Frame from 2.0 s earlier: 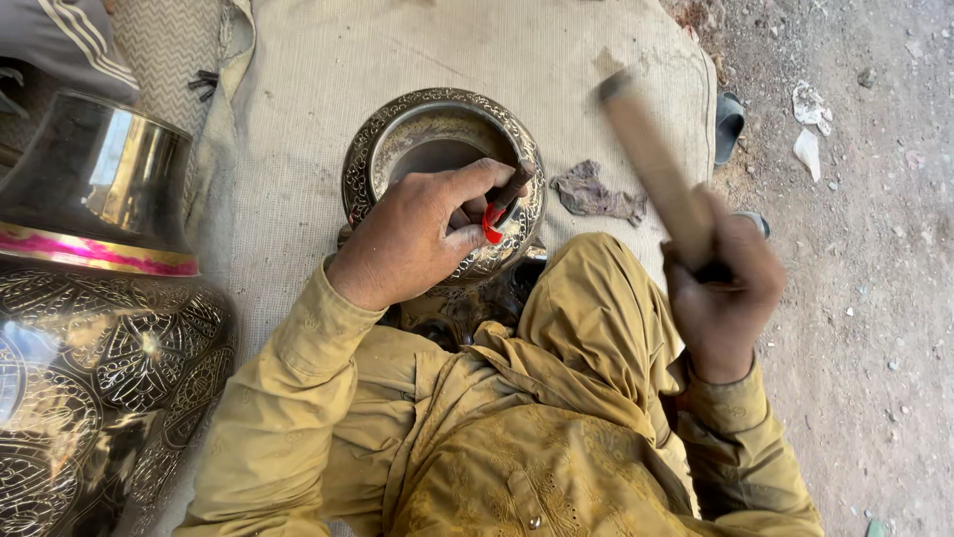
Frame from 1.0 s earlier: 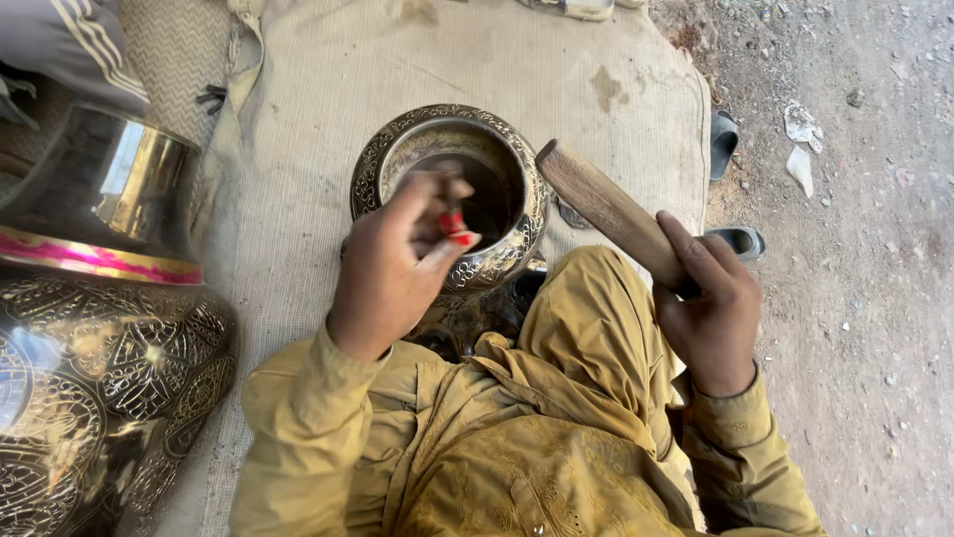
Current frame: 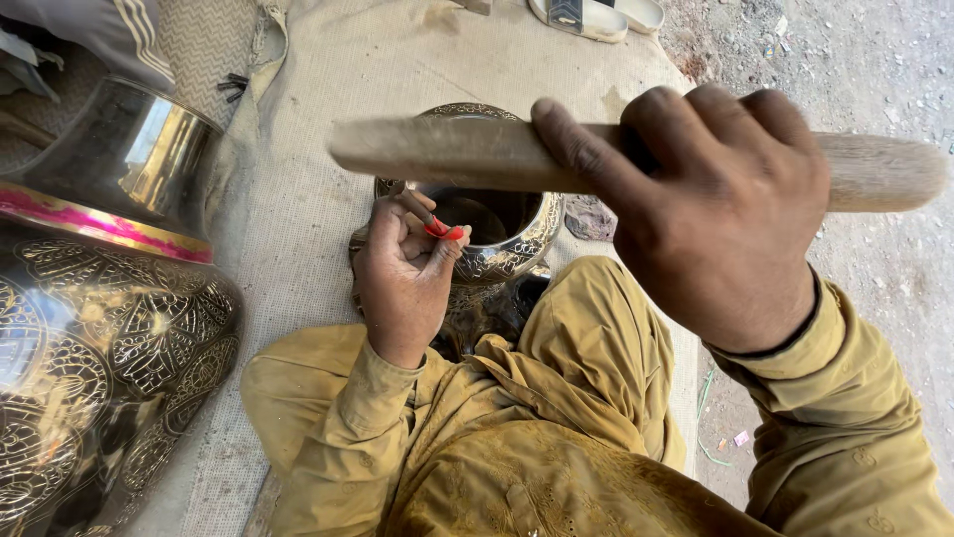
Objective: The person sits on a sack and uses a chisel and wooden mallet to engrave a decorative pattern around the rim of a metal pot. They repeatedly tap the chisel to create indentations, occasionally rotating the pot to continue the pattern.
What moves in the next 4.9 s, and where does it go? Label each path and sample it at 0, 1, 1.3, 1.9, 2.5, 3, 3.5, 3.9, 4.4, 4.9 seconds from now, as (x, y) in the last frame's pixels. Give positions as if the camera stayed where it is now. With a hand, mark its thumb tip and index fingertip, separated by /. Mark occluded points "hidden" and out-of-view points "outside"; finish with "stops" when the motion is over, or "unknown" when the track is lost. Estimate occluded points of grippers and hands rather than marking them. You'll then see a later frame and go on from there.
metal chisel with red band: (426, 219) (509, 220) (529, 238) (534, 263) (481, 202) (463, 244) (476, 244) (481, 241) (474, 270) (483, 255)
wooden mallet stick: (626, 161) (647, 191) (629, 261) (697, 308) (654, 225) (631, 185) (637, 218) (617, 223) (629, 256) (639, 258)
left hand: (466, 231)/(438, 211) (497, 238)/(524, 192) (497, 246)/(545, 221) (507, 262)/(548, 255) (484, 230)/(488, 191) (481, 253)/(470, 224) (483, 257)/(486, 218) (486, 258)/(490, 217) (487, 267)/(487, 238) (491, 261)/(493, 230)
right hand: (615, 144)/(544, 108) (713, 252)/(720, 190) (663, 302)/(676, 259) (644, 301)/(677, 285) (683, 257)/(665, 203) (672, 237)/(674, 179) (690, 240)/(706, 188) (688, 248)/(668, 198) (681, 264)/(655, 221) (690, 278)/(686, 242)

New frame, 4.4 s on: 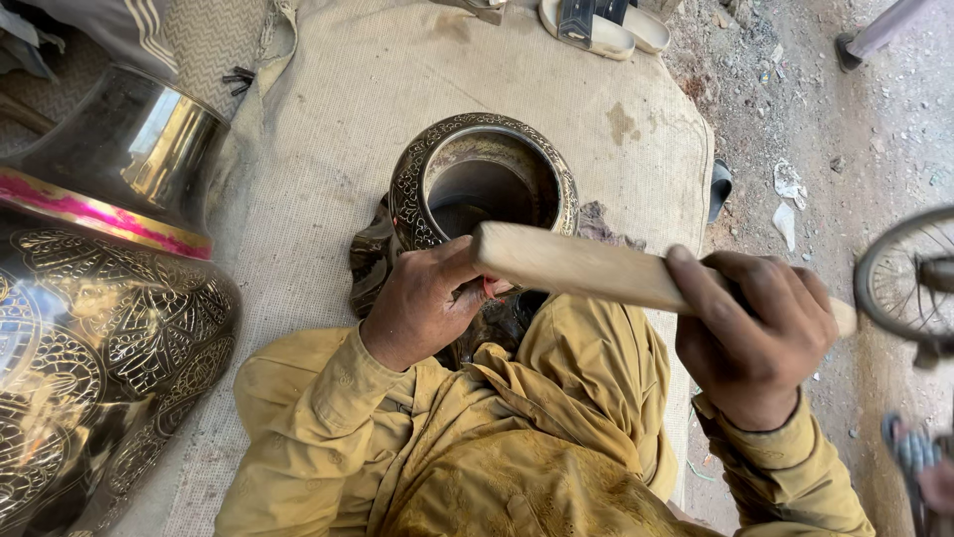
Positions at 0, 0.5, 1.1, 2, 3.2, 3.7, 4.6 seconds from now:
metal chisel with red band: (490, 283) (501, 268) (549, 292) (505, 251) (425, 256) (434, 246) (481, 235)
wooden mallet stick: (648, 277) (655, 278) (672, 314) (662, 215) (639, 208) (616, 184) (656, 195)
left hand: (503, 280)/(506, 252) (508, 275)/(513, 245) (513, 291)/(569, 278) (506, 270)/(519, 232) (460, 262)/(433, 243) (471, 254)/(447, 231) (496, 257)/(494, 221)
right hand: (698, 287)/(678, 245) (705, 301)/(706, 266) (663, 340)/(700, 318) (704, 272)/(704, 218) (677, 215)/(615, 174) (656, 193)/(592, 125) (696, 204)/(655, 159)

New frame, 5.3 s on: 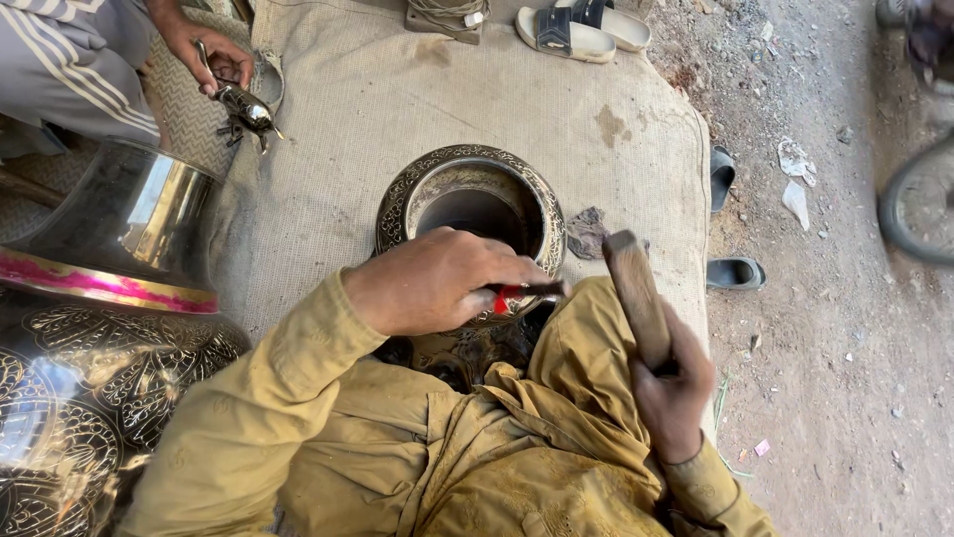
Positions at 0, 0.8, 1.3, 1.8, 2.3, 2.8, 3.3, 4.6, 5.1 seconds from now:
metal chisel with red band: (522, 292) (599, 366) (593, 359) (590, 356) (649, 365) (540, 317) (560, 352) (510, 323) (511, 311)
wooden mallet stick: (641, 301) (514, 370) stops
small brass elephant figurine: (247, 110) (247, 110) (243, 105) (285, 229) (414, 324) (427, 276) (437, 307) (434, 315) (441, 318)
left hand: (493, 295)/(548, 270) (264, 209)/(255, 206) (274, 85)/(191, 73) (217, 237)/(268, 194) (408, 353)/(411, 293) (416, 284)/(383, 235) (451, 338)/(421, 259) (453, 349)/(435, 268) (454, 350)/(437, 269)
right hand: (632, 352)/(656, 310) (599, 354)/(573, 358) (587, 342)/(569, 351) (588, 338)/(572, 344) (618, 356)/(627, 346) (509, 322)/(516, 306) (530, 352)/(532, 341) (476, 327)/(471, 309) (471, 314)/(473, 298)

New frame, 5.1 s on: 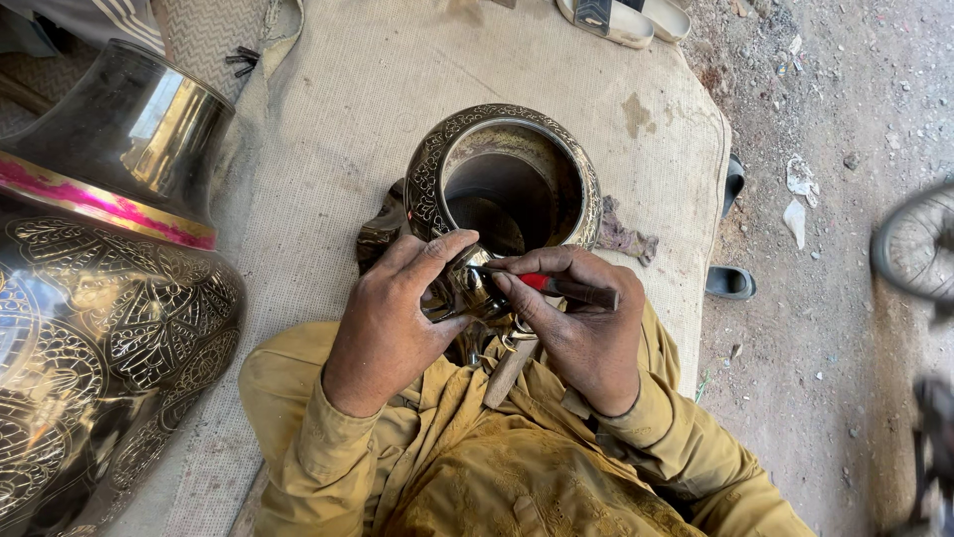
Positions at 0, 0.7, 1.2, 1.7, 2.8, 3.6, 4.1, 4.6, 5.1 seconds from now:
metal chisel with red band: (549, 285) (547, 292) (527, 276) (522, 254) (549, 238) (537, 227) (550, 249) (560, 271) (563, 287)
small brass elephant figurine: (474, 283) (470, 280) (466, 279) (465, 277) (459, 289) (456, 292) (457, 290) stops
left hand: (476, 320)/(473, 232) (479, 315)/(473, 228) (467, 313)/(473, 224) (472, 317)/(474, 226) (458, 311)/(462, 236) (458, 316)/(460, 239) stops
right hand: (506, 283)/(509, 267) (505, 300)/(500, 281) (495, 293)/(492, 275) (495, 291)/(485, 271) (511, 263)/(515, 252) (499, 262)/(508, 255) (501, 265)/(527, 261) (514, 272)/(538, 275) (513, 275)/(534, 284)

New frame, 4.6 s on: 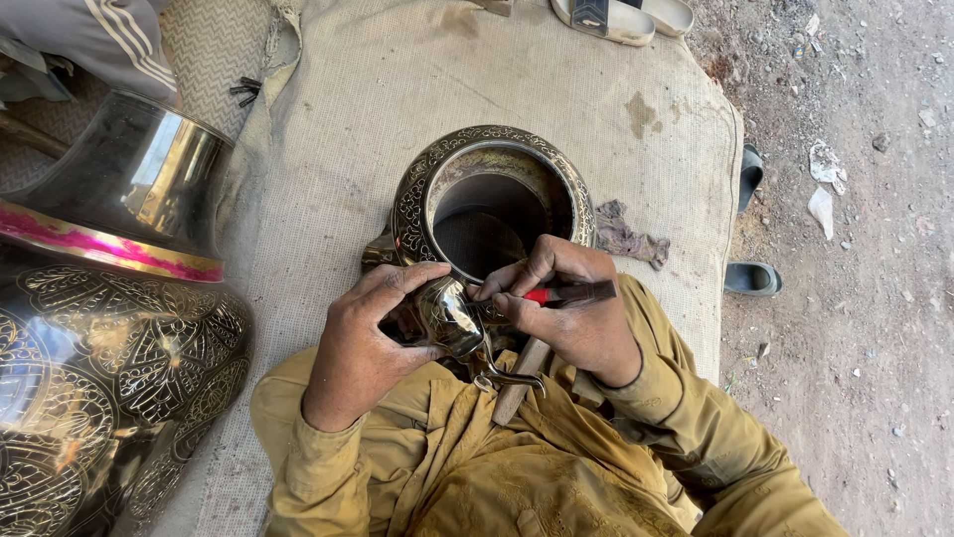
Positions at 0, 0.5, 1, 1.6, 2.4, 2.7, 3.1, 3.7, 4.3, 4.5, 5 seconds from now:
metal chisel with red band: (555, 295) (558, 312) (558, 323) (561, 333) (546, 318) (549, 302) (588, 222) (580, 236) (578, 239) (583, 234) (559, 395)
small brass elephant figurine: (449, 316) (450, 312) (448, 309) (463, 319) (460, 313) (457, 314) (302, 205) (251, 146) (211, 136) (119, 11) hidden
left hand: (458, 345)/(447, 266) (459, 346)/(444, 261) (459, 346)/(443, 261) (469, 346)/(471, 258) (469, 348)/(482, 259) (469, 351)/(477, 258) (343, 224)/(287, 157) (295, 156)/(218, 124) (261, 110)/(145, 94) (292, 172)/(168, 161) (360, 370)/(355, 362)
right hand: (507, 298)/(532, 300) (506, 302)/(528, 310) (507, 313)/(529, 318) (521, 340)/(528, 333) (512, 351)/(506, 334) (525, 335)/(526, 331) (556, 224)/(574, 215) (544, 237)/(564, 229) (542, 241)/(565, 234) (550, 236)/(572, 228) (545, 397)/(543, 380)

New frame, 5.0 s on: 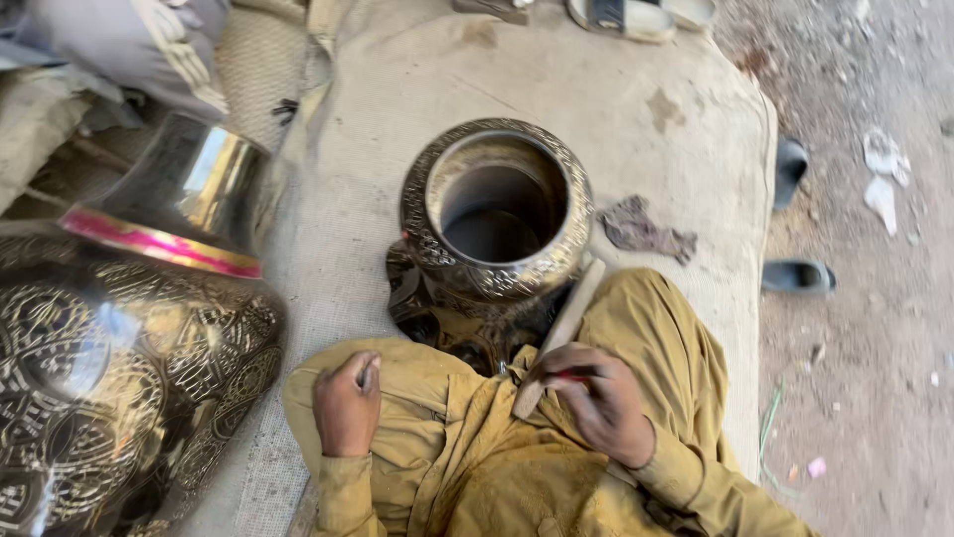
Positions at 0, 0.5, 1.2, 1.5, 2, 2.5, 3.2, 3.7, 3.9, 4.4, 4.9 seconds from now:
metal chisel with red band: (566, 379) (496, 384) (425, 281) (443, 239) (523, 248) (531, 264) (463, 248) (431, 270) (436, 281) (440, 262) (445, 242)
wooden mallet stick: (563, 331) (563, 331) (581, 335) (655, 298) (630, 271) (672, 275) (623, 174) (653, 175) (653, 195) (528, 232) (644, 155)
left hand: (383, 363)/(379, 355) (485, 372)/(491, 364) (443, 287)/(429, 257) (477, 262)/(457, 222) (511, 276)/(544, 226) (503, 282)/(553, 241) (489, 261)/(470, 249) (469, 274)/(440, 271) (460, 281)/(424, 261) (453, 280)/(435, 245) (477, 257)/(448, 233)
right hand: (552, 381)/(550, 364) (529, 382)/(531, 378) (562, 334)/(559, 316) (635, 363)/(665, 301) (623, 340)/(647, 290) (695, 322)/(723, 273) (676, 204)/(625, 140) (528, 231)/(459, 162) (510, 255)/(443, 176) (390, 341)/(352, 260) (622, 174)/(545, 114)

